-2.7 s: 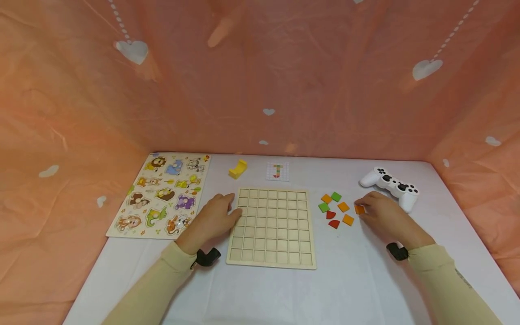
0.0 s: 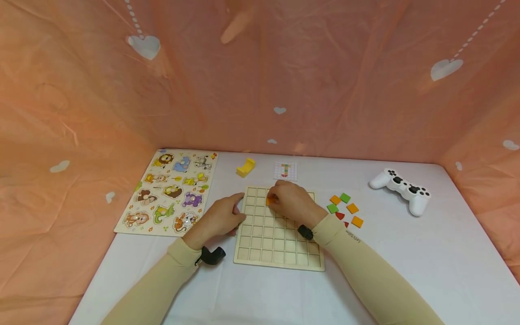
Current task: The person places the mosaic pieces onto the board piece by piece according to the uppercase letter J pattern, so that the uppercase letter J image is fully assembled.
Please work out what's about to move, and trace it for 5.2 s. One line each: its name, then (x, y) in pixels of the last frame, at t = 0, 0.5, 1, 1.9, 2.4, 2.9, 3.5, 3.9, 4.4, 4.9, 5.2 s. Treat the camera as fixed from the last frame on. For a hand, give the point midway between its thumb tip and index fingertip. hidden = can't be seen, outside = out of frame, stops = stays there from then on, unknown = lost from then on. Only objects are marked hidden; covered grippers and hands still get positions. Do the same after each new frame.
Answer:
orange square tile: (357, 221) (357, 221) (357, 221) (357, 222) (357, 222) (358, 222) (357, 220) (345, 214) (310, 203) (292, 204) (290, 203)
right hand: (265, 204) (265, 204) (272, 201) (349, 213) (354, 223) (354, 225) (354, 224) (341, 216) (308, 205) (290, 206) (287, 206)

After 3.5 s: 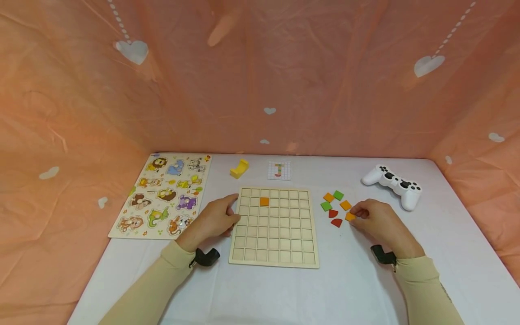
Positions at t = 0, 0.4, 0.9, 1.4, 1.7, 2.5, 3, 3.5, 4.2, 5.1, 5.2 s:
orange square tile: (350, 217) (338, 211) (303, 202) (286, 202) stops
green square tile: (338, 195) (338, 195) (338, 195) (338, 195) (338, 195) (338, 195) (338, 195) (338, 195) (338, 193) (333, 190) (326, 189)
right hand: (346, 221) (334, 213) (301, 204) (283, 205) (281, 204) (282, 203) (307, 200) (342, 203) (338, 197) (330, 193) (324, 192)

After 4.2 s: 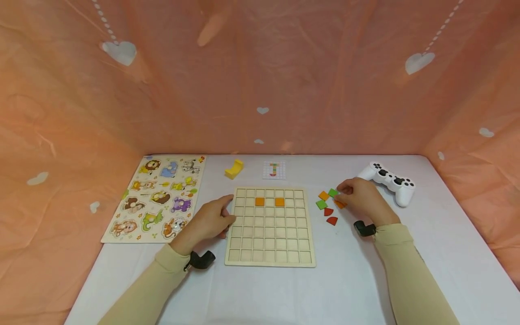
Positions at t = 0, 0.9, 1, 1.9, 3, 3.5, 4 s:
green square tile: (332, 192) (328, 189) (321, 189) (270, 200) stops
right hand: (333, 196) (325, 192) (318, 191) (268, 201) (274, 201) (307, 200) (337, 202)

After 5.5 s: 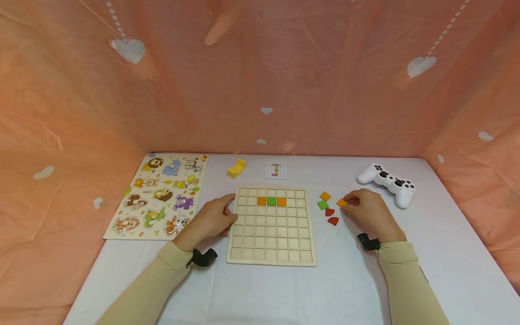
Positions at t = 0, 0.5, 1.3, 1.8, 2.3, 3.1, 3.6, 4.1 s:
orange square tile: (341, 203) (342, 202) (295, 202) (273, 209) stops
right hand: (340, 206) (341, 207) (293, 203) (270, 210) (270, 210) (270, 210) (290, 202) (320, 206)

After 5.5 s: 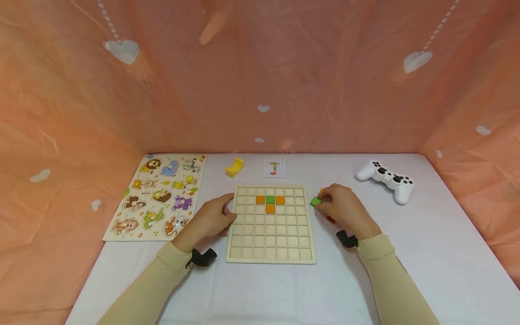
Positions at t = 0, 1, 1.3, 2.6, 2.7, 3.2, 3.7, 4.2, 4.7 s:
green square tile: (315, 201) (271, 217) stops
orange square tile: (323, 193) (323, 193) (323, 193) hidden hidden (324, 191) (323, 193) (316, 194) (289, 212)
right hand: (314, 203) (270, 219) (270, 220) (304, 195) (309, 195) (323, 193) (321, 196) (314, 197) (288, 215)

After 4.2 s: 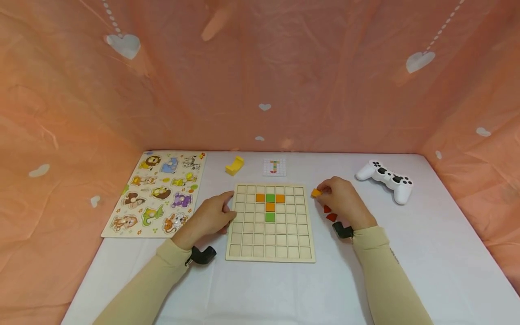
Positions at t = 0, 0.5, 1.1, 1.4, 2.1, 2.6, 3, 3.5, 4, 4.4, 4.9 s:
orange square tile: (316, 193) (289, 211) (270, 226) stops
red quarter-circle tile: (327, 209) (327, 209) (327, 209) (327, 209) (327, 209) (327, 209) (327, 208) (328, 208) (328, 207) (327, 207) (303, 211)
right hand: (314, 196) (288, 214) (269, 228) (269, 228) (268, 229) (275, 223) (307, 209) (325, 211) (324, 212) (323, 212) (299, 217)

